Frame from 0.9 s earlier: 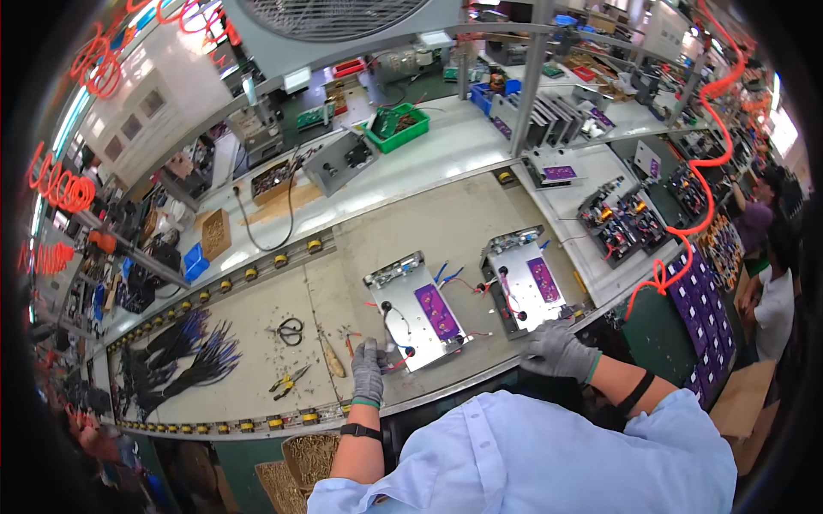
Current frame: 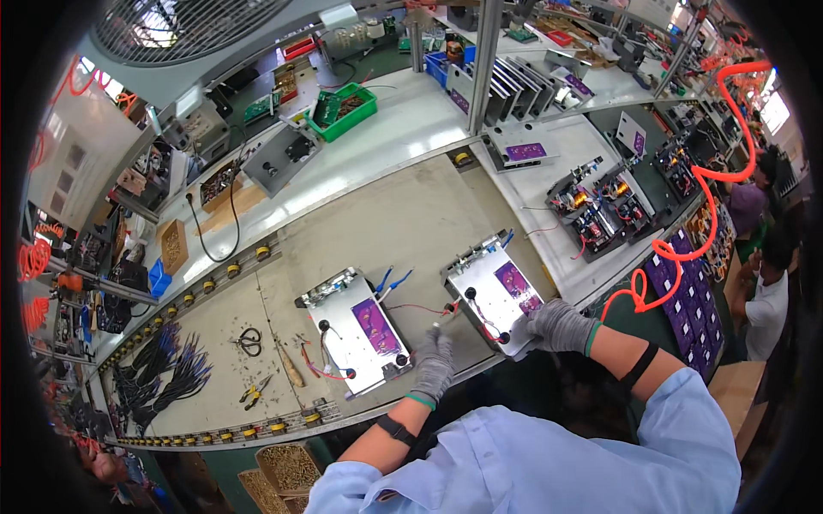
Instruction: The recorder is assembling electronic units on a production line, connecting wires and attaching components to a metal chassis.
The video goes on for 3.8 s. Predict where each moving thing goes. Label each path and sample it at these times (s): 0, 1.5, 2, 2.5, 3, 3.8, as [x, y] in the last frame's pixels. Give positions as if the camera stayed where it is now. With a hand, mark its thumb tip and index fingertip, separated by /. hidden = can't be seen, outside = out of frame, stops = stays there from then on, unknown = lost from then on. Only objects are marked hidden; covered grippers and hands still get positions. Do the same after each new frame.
left hand: [444, 338]/[438, 334] [462, 299]/[469, 300] [467, 285]/[463, 298] [463, 286]/[466, 288] [464, 281]/[464, 289] [463, 277]/[462, 283]

